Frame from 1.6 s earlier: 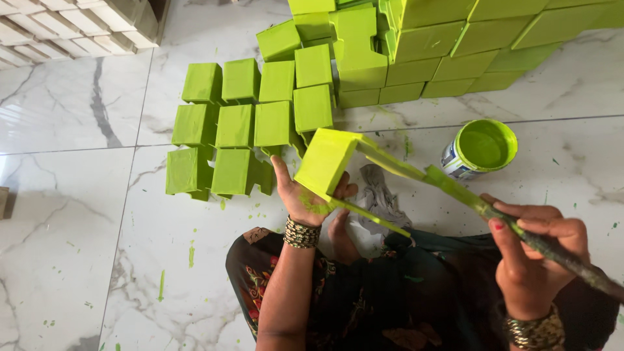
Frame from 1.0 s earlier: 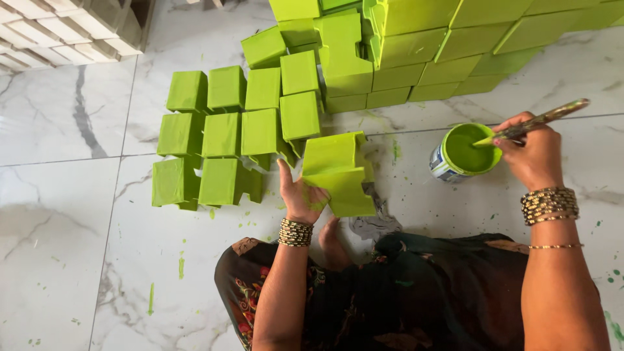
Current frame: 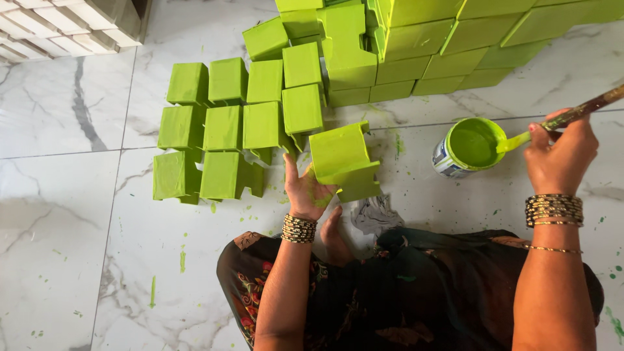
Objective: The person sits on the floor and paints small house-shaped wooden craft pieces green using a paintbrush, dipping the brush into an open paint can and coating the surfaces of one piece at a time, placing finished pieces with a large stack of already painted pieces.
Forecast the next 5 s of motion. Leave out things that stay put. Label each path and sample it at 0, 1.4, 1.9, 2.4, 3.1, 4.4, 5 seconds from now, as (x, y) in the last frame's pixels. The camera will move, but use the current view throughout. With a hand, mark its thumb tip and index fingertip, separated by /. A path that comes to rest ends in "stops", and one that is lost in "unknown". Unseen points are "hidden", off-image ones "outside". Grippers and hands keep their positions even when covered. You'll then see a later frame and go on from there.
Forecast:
green house-shaped wooden piece: (345, 162) (343, 172) (317, 165) (345, 170) (351, 168) (356, 172) (360, 173)
long-handled paintbrush: (558, 121) (518, 127) (536, 125) (528, 129) (504, 175) (497, 205) (513, 185)
left hand: (282, 157)/(335, 149) (268, 166)/(330, 150) (252, 165)/(310, 153) (273, 163)/(331, 148) (281, 161)/(339, 146) (285, 160)/(344, 152) (287, 159)/(347, 151)
right hand: (533, 131)/(551, 129) (506, 125)/(524, 121) (519, 120)/(544, 124) (529, 130)/(542, 124) (473, 174)/(510, 163) (450, 206)/(480, 190) (474, 179)/(518, 169)

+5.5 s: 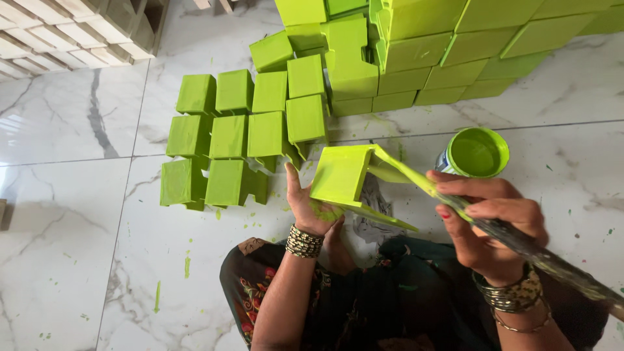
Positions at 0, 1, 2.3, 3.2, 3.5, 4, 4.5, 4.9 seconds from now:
green house-shaped wooden piece: (354, 179) (344, 182) (326, 180) (345, 175) (352, 180) (361, 183) stops
long-handled paintbrush: (492, 226) (522, 171) (549, 156) (490, 213) (511, 184) (514, 212) (535, 186) (524, 190)
left hand: (283, 167)/(341, 159) (276, 171)/(332, 160) (263, 172)/(317, 170) (280, 171)/(333, 157) (283, 166)/(341, 160) (294, 166)/(350, 163) stops
right hand: (449, 208)/(485, 203) (490, 161)/(522, 159) (528, 150)/(546, 153) (434, 205)/(461, 193) (480, 194)/(519, 172) (457, 194)/(497, 187) (493, 177)/(536, 172) (493, 179)/(540, 177)

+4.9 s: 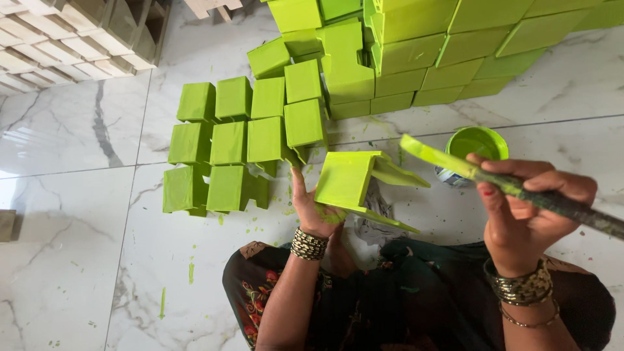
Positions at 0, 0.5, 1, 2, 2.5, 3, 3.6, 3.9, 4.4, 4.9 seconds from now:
green house-shaped wooden piece: (359, 184) (353, 180) (357, 189) (383, 177) (378, 176) (349, 162) (340, 165) (350, 163) (365, 172) (377, 181)
long-handled paintbrush: (517, 189) (499, 205) (505, 189) (511, 167) (470, 174) (471, 218) (453, 234) (488, 203) (502, 199) (502, 223)
left hand: (290, 170)/(345, 168) (286, 170)/(339, 165) (297, 171)/(349, 168) (321, 182)/(363, 167) (321, 195)/(367, 172) (371, 224)/(358, 170) (379, 232)/(361, 174) (354, 228)/(356, 168) (316, 212)/(354, 162) (293, 190)/(349, 159)
right hand: (485, 179)/(532, 175) (449, 192)/(481, 182) (462, 192)/(495, 178) (476, 165)/(511, 158) (415, 176)/(443, 163) (435, 202)/(481, 196) (412, 219)/(453, 212) (444, 182)/(483, 181) (472, 193)/(506, 185) (471, 215)/(504, 208)

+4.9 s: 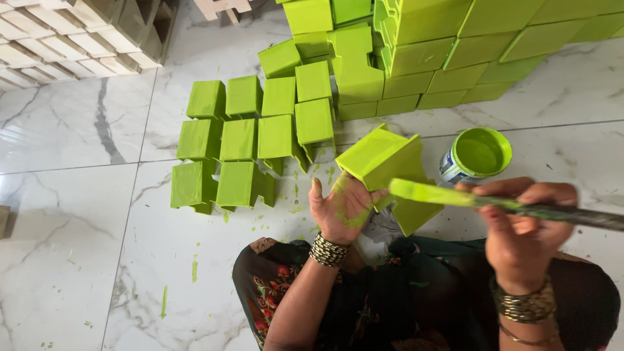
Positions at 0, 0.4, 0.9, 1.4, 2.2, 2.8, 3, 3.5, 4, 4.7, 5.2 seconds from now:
green house-shaped wooden piece: (394, 174) (395, 177) (382, 167) (367, 158) (362, 155) (384, 169) (386, 176) (372, 177) (359, 173) (369, 186) (374, 192)
long-handled paintbrush: (522, 208) (540, 183) (490, 249) (455, 263) (458, 276) (485, 248) (502, 212) (509, 213) (524, 254) (491, 240) (496, 239)
left hand: (313, 181)/(365, 153) (311, 181)/(367, 151) (314, 187)/(360, 146) (311, 201)/(345, 143) (304, 205)/(335, 147) (295, 179)/(353, 152) (292, 178)/(355, 154) (286, 175)/(342, 159) (271, 177)/(327, 152) (285, 176)/(343, 159) (291, 176)/(350, 163)
right hand: (491, 201)/(523, 194) (516, 176)/(554, 180) (451, 229)/(495, 225) (423, 241)/(462, 244) (425, 252)/(452, 254) (437, 228)/(453, 222) (464, 193)/(479, 192) (477, 199)/(493, 200) (487, 238)/(503, 244) (455, 228)/(479, 227) (464, 226)/(486, 223)

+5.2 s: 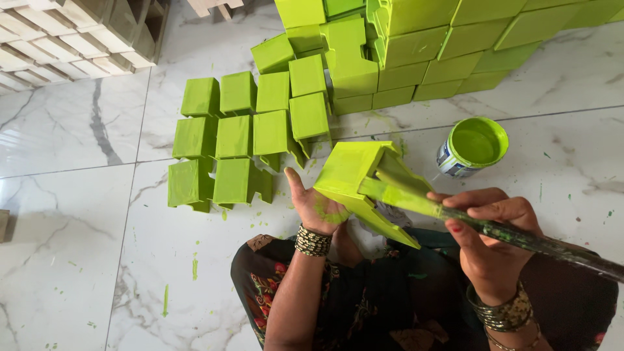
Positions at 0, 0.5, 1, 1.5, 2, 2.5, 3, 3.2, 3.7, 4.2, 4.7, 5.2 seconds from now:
green house-shaped wooden piece: (369, 185) (366, 185) (359, 181) (343, 171) (360, 174) (359, 178) (363, 163) (364, 165) (364, 162) (374, 171) (381, 177) (381, 178)
long-handled paintbrush: (487, 228) (465, 241) (516, 206) (526, 217) (534, 217) (509, 211) (483, 214) (476, 212) (534, 178) (509, 94) (513, 105) (517, 108)
left hand: (285, 171)/(344, 157) (286, 170)/(344, 157) (279, 172)/(341, 154) (268, 173)/(325, 153) (287, 168)/(341, 152) (284, 169)/(344, 157) (285, 168)/(347, 147) (281, 164)/(348, 142) (288, 160)/(351, 148) (296, 164)/(356, 158) (299, 171)/(356, 168) (298, 171)/(355, 168)
right hand: (455, 217)/(478, 213) (434, 222)/(448, 225) (487, 193)/(508, 194) (497, 203)/(515, 209) (512, 203)/(533, 209) (472, 201)/(486, 200) (445, 201)/(469, 201) (432, 199)/(452, 195) (511, 174)/(553, 164) (497, 98)/(523, 78) (482, 112)/(507, 96) (487, 116)/(507, 98)

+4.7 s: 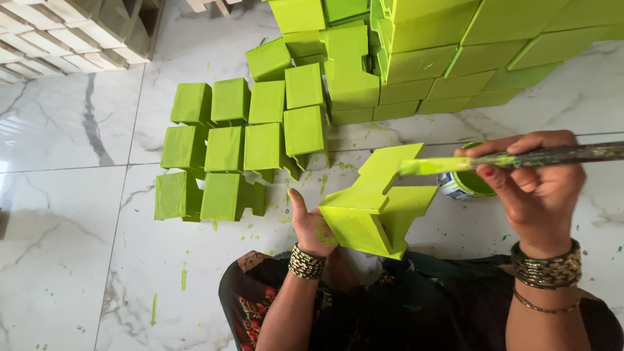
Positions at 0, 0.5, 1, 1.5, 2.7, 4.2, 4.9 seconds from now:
green house-shaped wooden piece: (375, 204) (375, 205) (376, 208) (376, 212) (372, 192) (370, 182) (373, 183)
long-handled paintbrush: (522, 158) (526, 162) (541, 156) (559, 153) (564, 153) (506, 175) (539, 177)
left hand: (288, 194)/(349, 192) (287, 194)/(348, 193) (282, 197)/(343, 196) (281, 200)/(341, 201) (306, 189)/(361, 187) (315, 198)/(373, 180) (320, 206)/(374, 179)
right hand: (485, 161)/(515, 146) (491, 166)/(516, 149) (512, 164)/(540, 149) (555, 147)/(575, 142) (533, 162)/(547, 151) (469, 192)/(484, 174) (509, 176)/(533, 169)

